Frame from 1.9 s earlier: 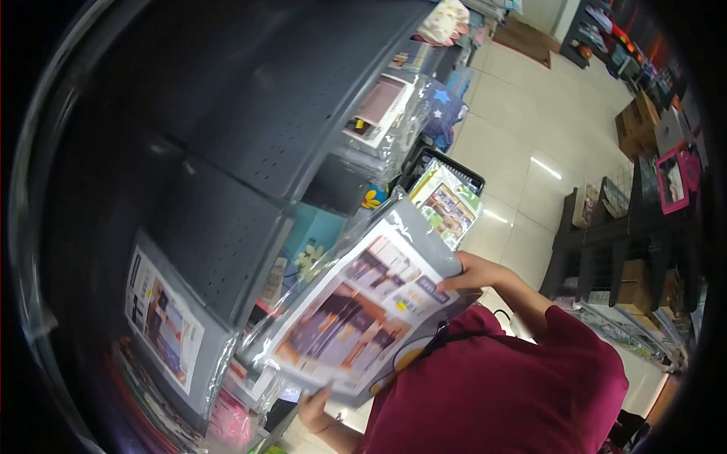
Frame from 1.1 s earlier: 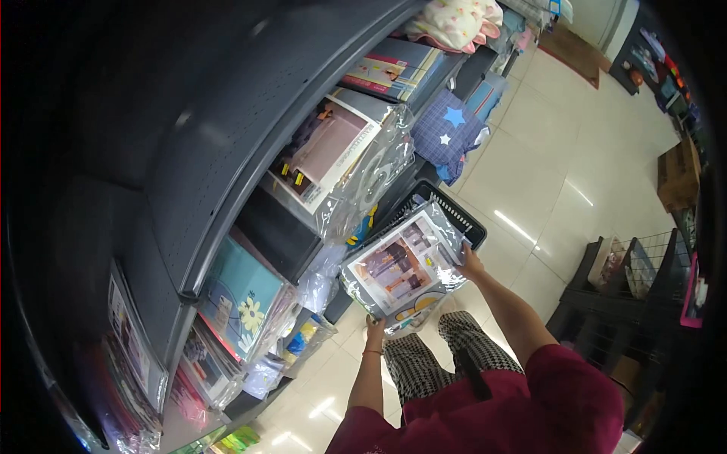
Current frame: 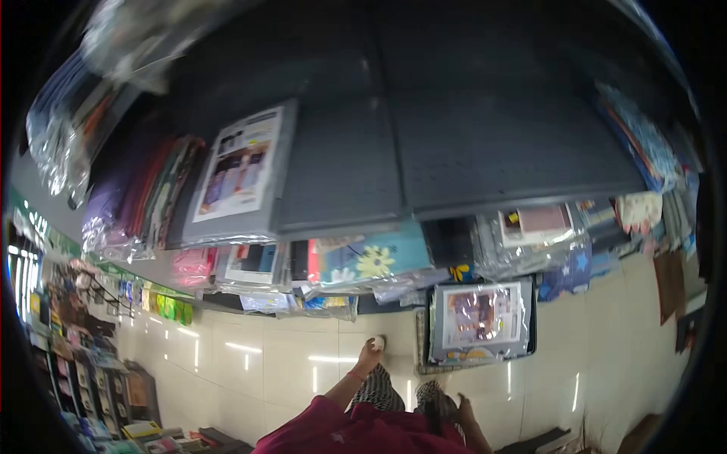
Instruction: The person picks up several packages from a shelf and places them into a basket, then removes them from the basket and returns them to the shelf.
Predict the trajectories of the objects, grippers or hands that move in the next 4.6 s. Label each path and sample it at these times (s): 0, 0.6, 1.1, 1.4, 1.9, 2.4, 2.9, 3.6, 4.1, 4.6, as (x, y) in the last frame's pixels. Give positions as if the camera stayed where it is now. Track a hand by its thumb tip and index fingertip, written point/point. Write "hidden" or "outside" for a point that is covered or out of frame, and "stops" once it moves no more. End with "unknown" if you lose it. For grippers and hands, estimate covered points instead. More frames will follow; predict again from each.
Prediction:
plain grey bed curtain package: (242, 170) (242, 170) (245, 177) (239, 246) (253, 293) (319, 313) (414, 336) (484, 324) (478, 323) (478, 323)
left hand: (379, 347)/(373, 335) (218, 243)/(205, 221) (211, 238)/(210, 225) (165, 268)/(163, 266) (153, 303)/(165, 276) (214, 347)/(207, 303) (339, 352)/(328, 316) (421, 330)/(407, 316) (384, 343)/(370, 332) (244, 262)/(262, 259)
right hand: (445, 409)/(457, 392) (336, 308)/(338, 292) (352, 344)/(357, 332) (306, 305)/(301, 293) (287, 298)/(297, 269) (389, 339)/(389, 303) (488, 371)/(497, 345) (524, 359)/(539, 344) (469, 386)/(478, 373) (416, 354)/(419, 345)

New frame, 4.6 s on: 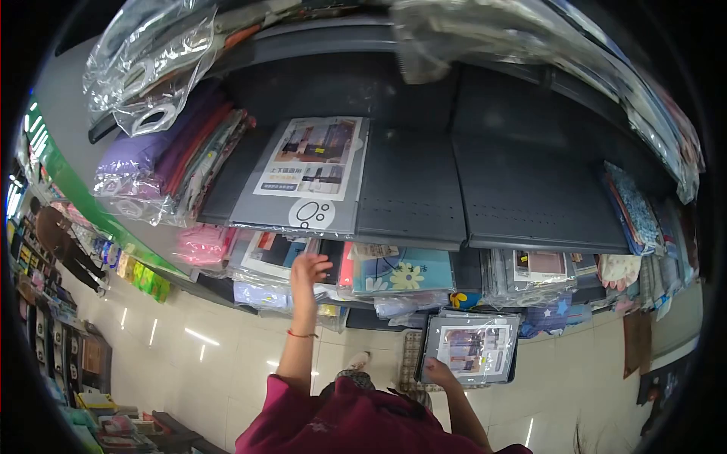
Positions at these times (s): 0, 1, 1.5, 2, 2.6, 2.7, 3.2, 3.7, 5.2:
grey bed curtain package with paw print: (307, 170) (304, 234) (314, 290) (392, 335) (467, 339) stops
left hand: (302, 255)/(318, 256) (234, 273)/(232, 260) (234, 301)/(235, 285) (325, 308)/(331, 292) (431, 336)/(427, 321) (431, 336)/(422, 317) (377, 393)/(373, 392) (409, 385)/(408, 384) (429, 347)/(417, 341)
right hand: (422, 370)/(424, 362) (390, 269)/(360, 266) (380, 316)/(373, 305) (430, 394)/(433, 384) (500, 369)/(511, 363) (503, 361)/(518, 354) (477, 406)/(479, 405) (480, 404)/(476, 403) (505, 354)/(507, 356)

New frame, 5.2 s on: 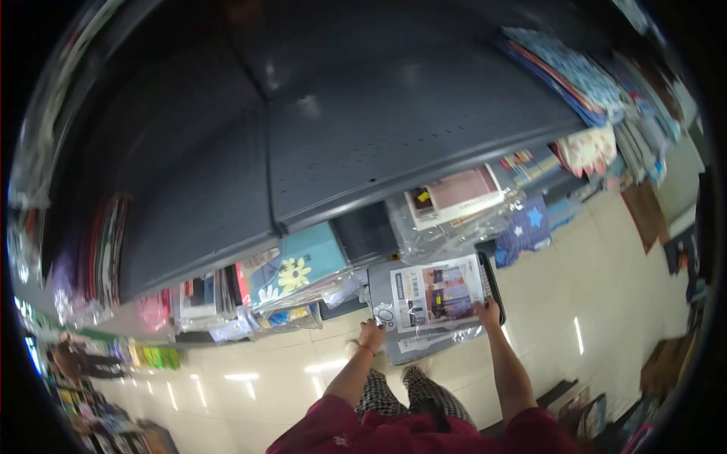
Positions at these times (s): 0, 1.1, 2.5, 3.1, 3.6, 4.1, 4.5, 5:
plain grey bed curtain package: (438, 307) (438, 307) (438, 307) (438, 307) (432, 308) (470, 352) (473, 336) (163, 262)
grey bed curtain package with paw print: (429, 297) (188, 259) (156, 227) stops
left hand: (382, 324)/(369, 321) (207, 364)/(204, 359) (248, 370)/(254, 355) (368, 347)/(365, 336) (399, 336)/(394, 327) (438, 385)/(441, 366) (391, 392)/(395, 363) (180, 355)/(180, 336)
right hand: (475, 303)/(480, 302) (197, 220)/(202, 200) (269, 332)/(251, 319) (470, 364)/(476, 355) (481, 323)/(493, 316) (472, 373)/(465, 372) (516, 368)/(508, 349) (213, 357)/(216, 323)

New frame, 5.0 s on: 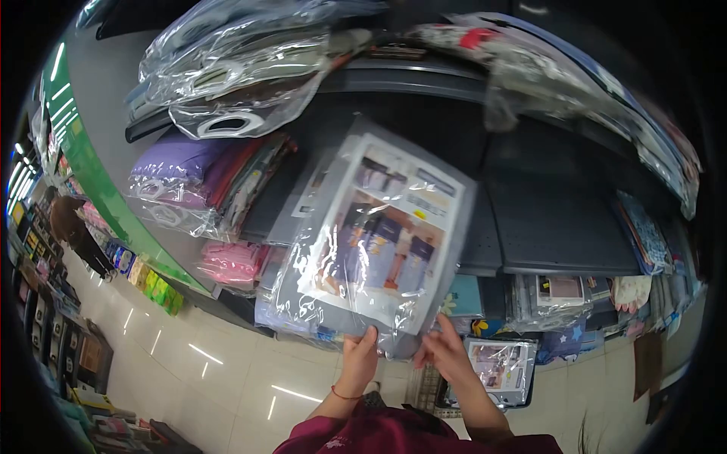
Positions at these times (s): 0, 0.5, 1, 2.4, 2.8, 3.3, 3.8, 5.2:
grey bed curtain package with orange print: (498, 368) (498, 368) (498, 368) (498, 368) (500, 373) (509, 378) (521, 404) (349, 230)
plain grey bed curtain package: (381, 236) (343, 230) (347, 199) (350, 188) stops
left hand: (374, 329)/(369, 311) (328, 291)/(340, 312) (324, 247)/(339, 263) (456, 377)/(450, 375) (480, 365)/(486, 348) (505, 358)/(505, 353) (515, 391)/(524, 387) (291, 241)/(284, 225)
right hand: (429, 339)/(430, 312) (394, 296)/(405, 272) (399, 232)/(399, 222) (508, 408)/(506, 409) (487, 400)/(482, 403) (491, 404)/(488, 403) (498, 404)/(492, 402) (415, 292)/(415, 278)

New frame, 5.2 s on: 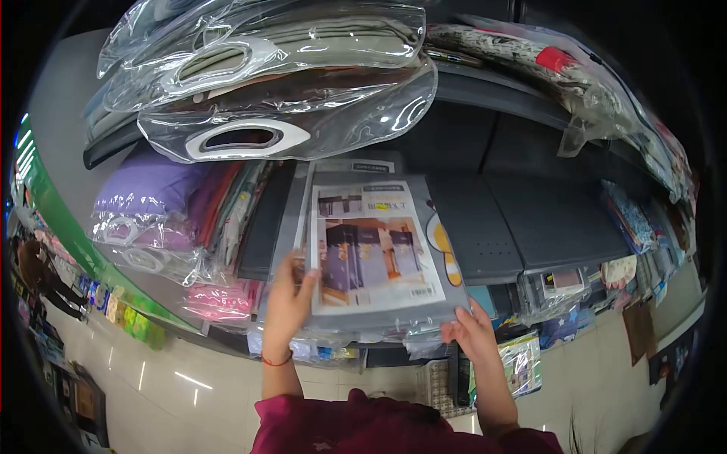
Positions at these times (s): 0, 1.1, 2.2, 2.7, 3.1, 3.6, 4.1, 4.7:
grey bed curtain package with orange print: (369, 255) (346, 208) (346, 208) (346, 208) (346, 208) (346, 208) hidden hidden
green and white bed curtain package: (513, 365) (513, 365) (512, 371) (518, 370) (579, 364) (489, 300) (349, 243) (351, 231)
left hand: (314, 281)/(301, 261) (419, 365)/(423, 363) (481, 381)/(475, 382) (475, 382)/(469, 380) (543, 384)/(541, 378) (438, 370)/(416, 360) (358, 307)/(359, 305) (370, 299)/(380, 294)
right hand: (459, 314)/(453, 299) (447, 409)/(448, 397) (539, 383)/(543, 378) (544, 382)/(544, 385) (595, 385)/(596, 391) (577, 321)/(574, 292) (427, 161)/(440, 146) (385, 301)/(373, 261)

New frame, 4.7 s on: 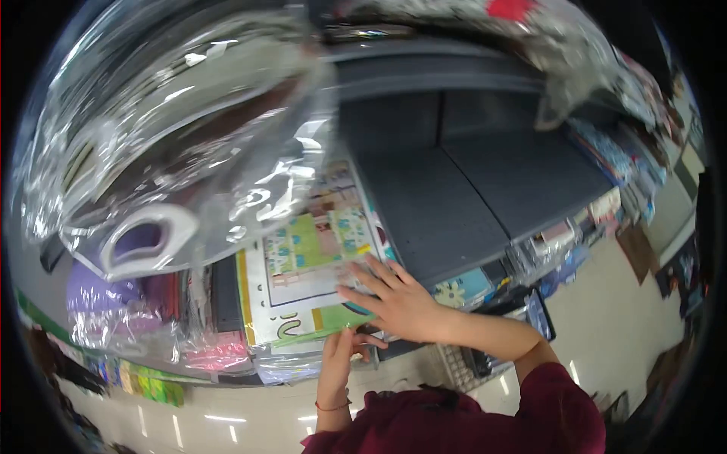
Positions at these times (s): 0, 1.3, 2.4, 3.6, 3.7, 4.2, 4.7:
green and white bed curtain package: (312, 255) (323, 221) stops
blue plaid bedsheet package with pink label: hidden (503, 317) (608, 284) (466, 179) (470, 178) (465, 186) (465, 186)
left hand: (352, 327)/(362, 316) (496, 327)/(496, 313) (609, 341)/(620, 330) (474, 225)/(475, 208) (475, 225)/(476, 209) (504, 321)/(509, 313) (484, 338)/(477, 328)
right hand: (368, 324)/(341, 289) (540, 375)/(536, 371) (637, 332)/(629, 322) (498, 219)/(501, 195) (504, 219)/(506, 196) (541, 361)/(538, 358) (528, 331)/(530, 321)

